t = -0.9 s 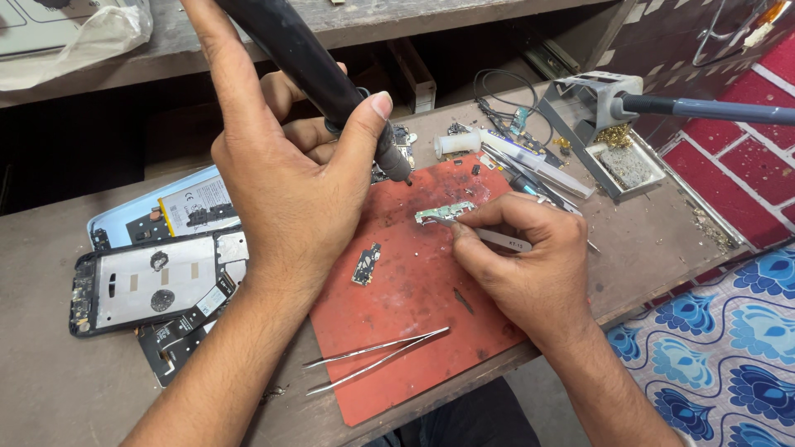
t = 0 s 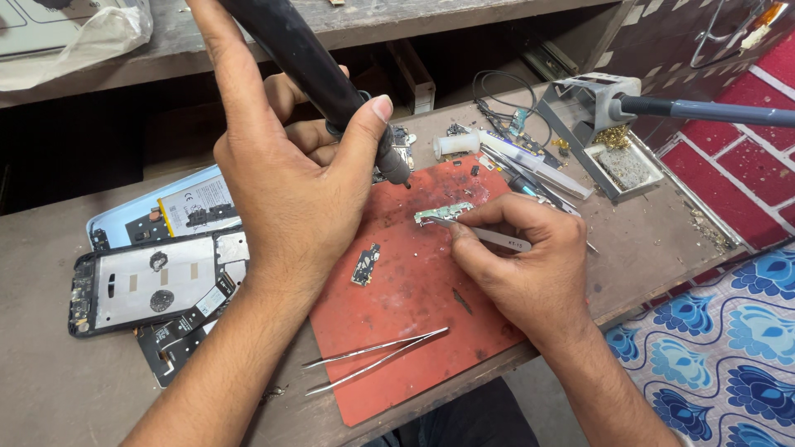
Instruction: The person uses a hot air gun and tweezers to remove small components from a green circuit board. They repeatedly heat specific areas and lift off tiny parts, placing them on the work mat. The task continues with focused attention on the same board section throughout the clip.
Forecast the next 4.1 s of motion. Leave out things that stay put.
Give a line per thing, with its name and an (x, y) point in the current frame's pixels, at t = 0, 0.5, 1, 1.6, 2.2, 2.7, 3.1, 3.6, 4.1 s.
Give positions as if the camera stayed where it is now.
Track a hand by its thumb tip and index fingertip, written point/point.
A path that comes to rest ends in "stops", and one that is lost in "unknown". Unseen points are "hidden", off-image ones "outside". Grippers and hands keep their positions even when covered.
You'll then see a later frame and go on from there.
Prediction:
curved-tip flat steel tweezers: (487, 235) (487, 234) (487, 235) (486, 236) (486, 240) (486, 238) (496, 226) (520, 173) (520, 175)
right hand: (463, 230)/(466, 222) (462, 228)/(466, 220) (462, 228)/(465, 220) (460, 228)/(464, 223) (460, 230)/(464, 226) (460, 230)/(464, 224) (473, 216)/(476, 217) (534, 191)/(526, 154) (528, 176)/(521, 162)

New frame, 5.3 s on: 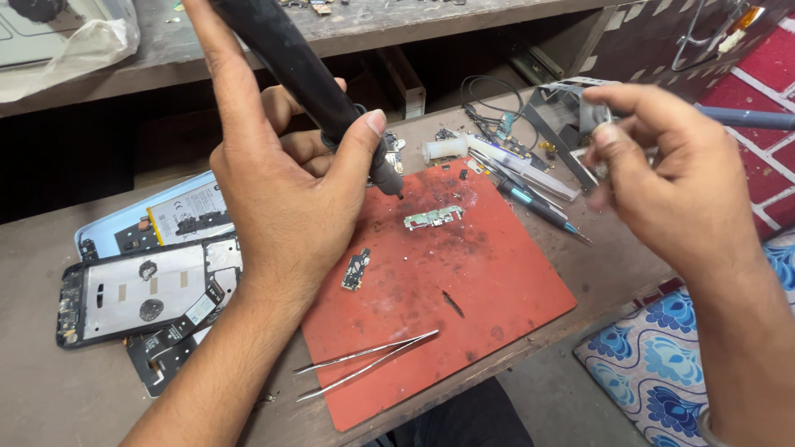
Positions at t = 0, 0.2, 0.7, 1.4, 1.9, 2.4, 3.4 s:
curved-tip flat steel tweezers: (591, 109) (596, 153) (593, 229) (591, 228) (586, 226) (535, 208) (564, 131)
left hand: (359, 126)/(187, 28) (359, 129)/(187, 26) (352, 142)/(190, 46) (351, 143)/(191, 47) (350, 143)/(188, 48) (352, 141)/(189, 44) (351, 140)/(182, 38)
right hand: (598, 141)/(584, 112) (599, 173)/(587, 152) (582, 236)/(587, 215) (576, 235)/(581, 213) (579, 233)/(581, 214) (537, 216)/(539, 204) (576, 148)/(571, 127)

